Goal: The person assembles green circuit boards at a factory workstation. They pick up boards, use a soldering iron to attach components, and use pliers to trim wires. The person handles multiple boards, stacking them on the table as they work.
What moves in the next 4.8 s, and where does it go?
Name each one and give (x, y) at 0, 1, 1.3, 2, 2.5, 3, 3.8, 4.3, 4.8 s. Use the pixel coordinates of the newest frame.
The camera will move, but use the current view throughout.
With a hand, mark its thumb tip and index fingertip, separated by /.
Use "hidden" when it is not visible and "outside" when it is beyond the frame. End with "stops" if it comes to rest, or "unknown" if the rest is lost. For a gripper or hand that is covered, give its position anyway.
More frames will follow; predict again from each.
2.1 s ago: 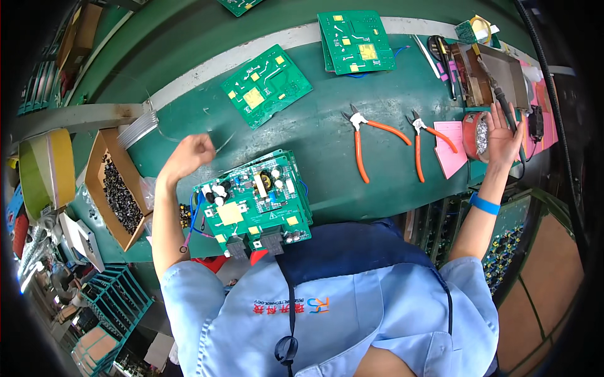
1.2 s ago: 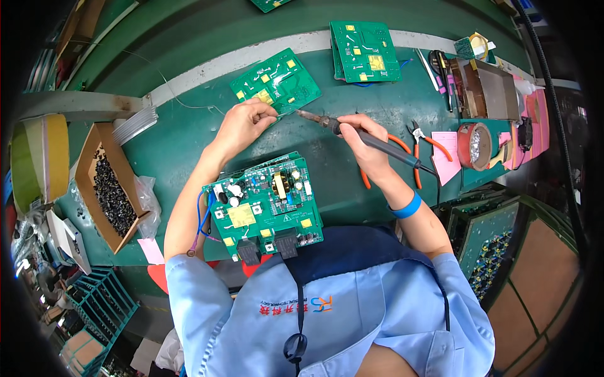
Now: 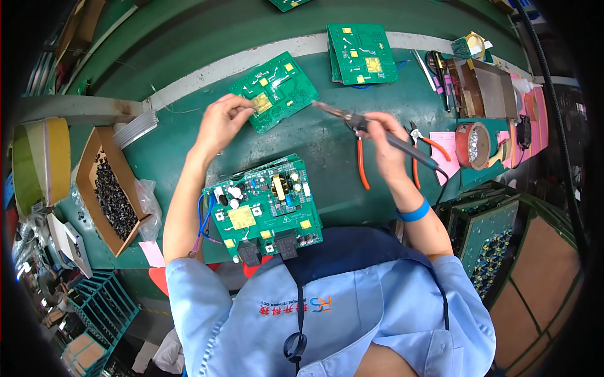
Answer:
soldering iron: (377, 132) (488, 105) (490, 107) (488, 102) stops
thin solder wire: (177, 111) (174, 130) stops
green circuit board with wires: (274, 91) (274, 92) (276, 90) (266, 79) (280, 110) (274, 92) (257, 214) stops
left hand: (248, 112)/(248, 108) (232, 86)/(239, 84) (233, 82)/(243, 78) (231, 84)/(234, 74) (213, 157)/(229, 141) (185, 109)/(177, 84) (182, 210)/(194, 202) (194, 213)/(202, 203) (202, 223)/(207, 210)
right hand: (372, 123)/(370, 117) (510, 130)/(499, 122) (507, 135)/(498, 126) (436, 113)/(418, 107) (358, 94)/(336, 93) (346, 101)/(329, 84) (314, 202)/(301, 196) (310, 204)/(307, 202) (314, 203)/(312, 201)

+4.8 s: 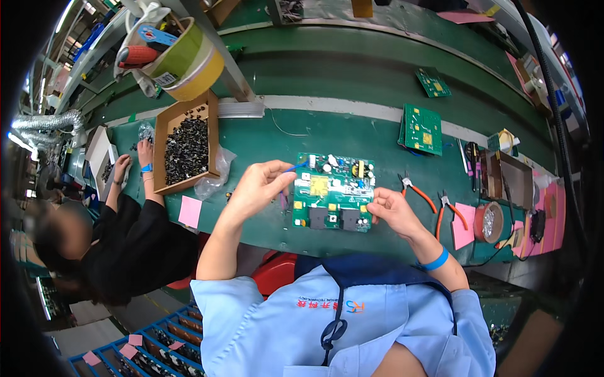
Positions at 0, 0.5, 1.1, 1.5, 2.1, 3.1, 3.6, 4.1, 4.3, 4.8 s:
green circuit board with wires: (433, 83) (433, 83) (433, 83) (450, 84) (450, 73) (397, 124) (401, 128) (405, 131) (392, 128) (371, 111)
left hand: (294, 175)/(296, 174) (302, 181)/(299, 153) (352, 184)/(351, 158) (345, 194)/(349, 167) (340, 138)/(336, 128) (352, 125)/(355, 107) (354, 125)/(360, 115) (356, 129)/(362, 124) (350, 126)/(357, 120) (338, 111)/(345, 103)
right hand: (368, 206)/(366, 205) (439, 226)/(436, 213) (453, 146)/(450, 133) (443, 97)/(441, 101) (446, 92)/(443, 91) (416, 152)/(401, 144) (417, 159)/(404, 149) (419, 160)/(406, 152) (435, 154)/(427, 141) outside/(463, 369)

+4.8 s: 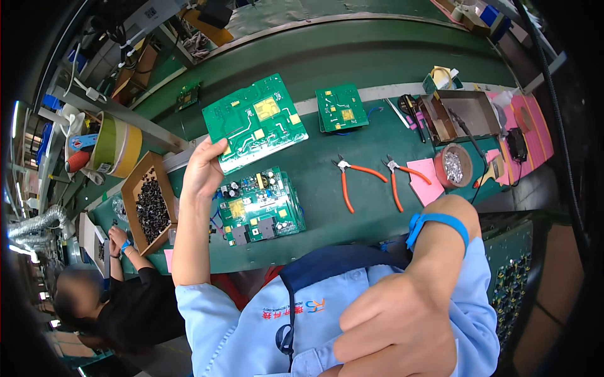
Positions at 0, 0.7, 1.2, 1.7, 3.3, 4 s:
right hand: outside/(356, 375) outside outside outside/(298, 376) (356, 331)/(389, 339) (353, 353)/(366, 342)

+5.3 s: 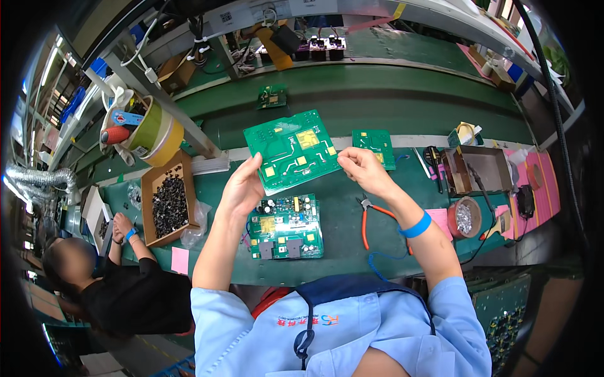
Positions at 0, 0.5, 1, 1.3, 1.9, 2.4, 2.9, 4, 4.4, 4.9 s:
green circuit board with wires: (293, 152) (291, 157) (290, 158) (285, 155) (297, 168) (295, 166) (295, 166) (293, 172) (279, 220) (283, 227)
left hand: (257, 154)/(272, 148) (247, 148)/(270, 144) (250, 152)/(268, 147) (262, 168)/(269, 159) (250, 176)/(249, 158) (265, 182)/(266, 169) (269, 190)/(266, 173) (260, 190)/(261, 176) (245, 230)/(248, 217) (249, 237)/(243, 223)
right hand: (338, 159)/(339, 167) (338, 163)/(337, 172) (336, 166)/(336, 173) (338, 163)/(333, 167) (339, 159)/(323, 159) (339, 159)/(323, 157) (322, 164)/(317, 154) (326, 157)/(314, 158) (315, 217)/(316, 179) (322, 224)/(319, 193)

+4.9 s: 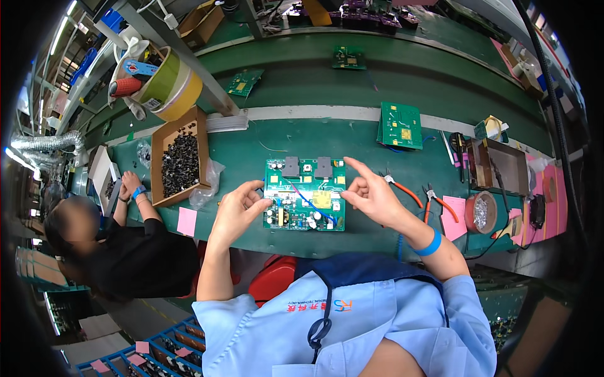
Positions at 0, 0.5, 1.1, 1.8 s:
left hand: (267, 202)/(261, 186) (318, 203)/(315, 169) (330, 200)/(325, 164) (330, 201)/(324, 165)
right hand: (346, 195)/(347, 161) (406, 82)/(407, 85) (397, 67)/(395, 65) (381, 63)/(381, 70)

